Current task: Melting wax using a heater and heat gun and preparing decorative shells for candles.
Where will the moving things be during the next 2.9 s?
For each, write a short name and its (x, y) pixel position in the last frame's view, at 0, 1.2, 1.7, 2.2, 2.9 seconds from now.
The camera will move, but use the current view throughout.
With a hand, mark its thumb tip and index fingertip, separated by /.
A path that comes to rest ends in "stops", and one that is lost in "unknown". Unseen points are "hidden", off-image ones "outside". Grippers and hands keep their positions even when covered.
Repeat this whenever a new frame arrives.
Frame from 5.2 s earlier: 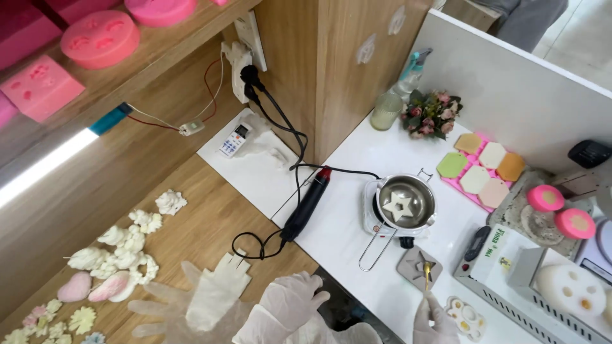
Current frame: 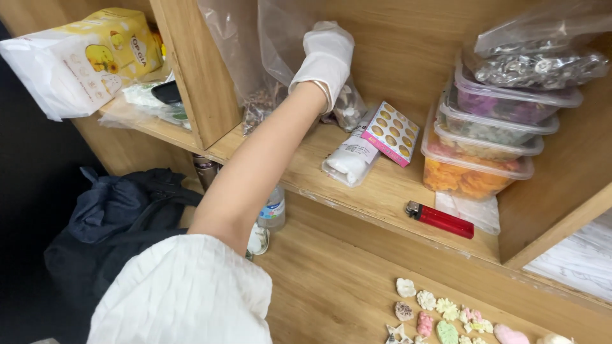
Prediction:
clear zip bag of shells: (348, 103) (362, 226) outside outside hidden
left hand: (337, 56)/(336, 44) (362, 161)/(341, 151) outside outside outside

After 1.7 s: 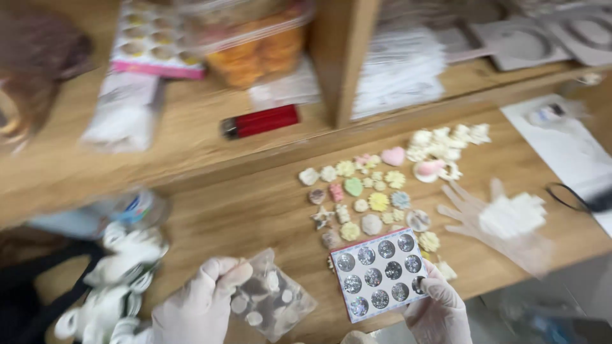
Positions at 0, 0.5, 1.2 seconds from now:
clear zip bag of shells: (270, 298) (453, 295) outside
twelve-pot box of silver flakes: (380, 274) outside outside
left hand: (243, 267)/(240, 266) (439, 256)/(437, 254) outside
right hand: (429, 285)/(404, 256) outside outside

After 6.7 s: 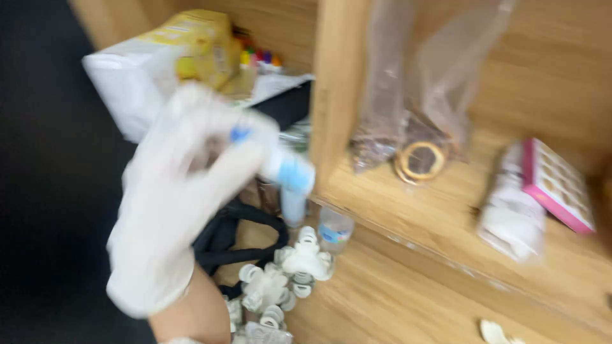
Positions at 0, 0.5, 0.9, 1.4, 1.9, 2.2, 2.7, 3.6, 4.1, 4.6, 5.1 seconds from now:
small bottle with blue cap: (277, 162) outside outside outside hidden hidden hidden outside outside stops

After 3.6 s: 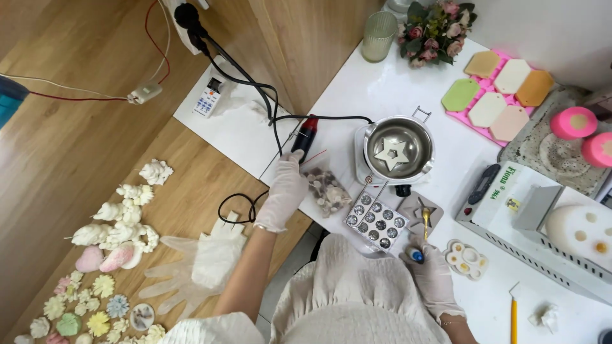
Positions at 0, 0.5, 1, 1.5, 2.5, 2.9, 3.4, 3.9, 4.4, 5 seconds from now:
black heat gun with red nozzle: (301, 143) (279, 149) (291, 165) (328, 193) (361, 157) (356, 149) (360, 136) (356, 139) (359, 127) (371, 119)
gold spoon: (426, 226) (426, 226) (426, 226) (426, 226) (426, 226) (426, 226) (432, 227) (452, 186) (422, 168) (414, 161)
left hand: (301, 174)/(298, 153) (280, 175)/(266, 168) (255, 172)/(297, 184) (309, 241)/(331, 230) (358, 156)/(361, 176) (356, 153)/(341, 174) (365, 145)/(350, 150) (361, 144)/(342, 154) (380, 135)/(355, 135) (395, 130)/(367, 125)
right hand: (402, 255)/(411, 239) (448, 267)/(469, 251) (361, 227)/(365, 212) (330, 178)/(317, 185) (480, 268)/(464, 255) (455, 255)/(456, 259) (433, 247)/(438, 248) (468, 219)/(471, 210) (437, 169)/(437, 166) (427, 166)/(427, 165)

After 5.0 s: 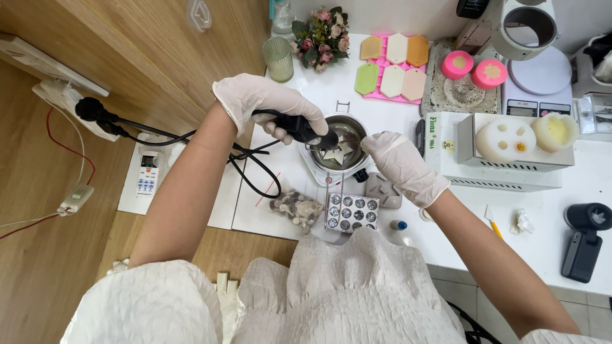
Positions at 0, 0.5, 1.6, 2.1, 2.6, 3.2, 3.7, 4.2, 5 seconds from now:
right hand: (368, 149)/(367, 149) (360, 147)/(361, 148) (363, 154)/(363, 153) (360, 152)/(359, 151) (358, 155)/(356, 151) (362, 151)/(365, 153) (356, 154)/(356, 151) (367, 153)/(367, 150) (360, 153)/(357, 147)

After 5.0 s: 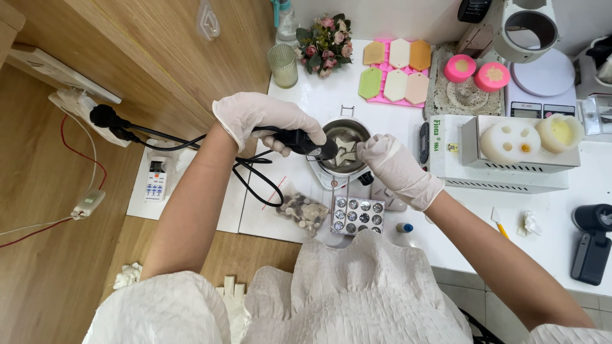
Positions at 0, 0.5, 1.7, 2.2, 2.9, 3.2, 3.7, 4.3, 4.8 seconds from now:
right hand: (364, 155)/(361, 149) (373, 153)/(368, 145) (365, 151)/(360, 148) (360, 150)/(360, 149) (360, 150)/(360, 149) (363, 150)/(360, 149) (364, 143)/(361, 139) stops

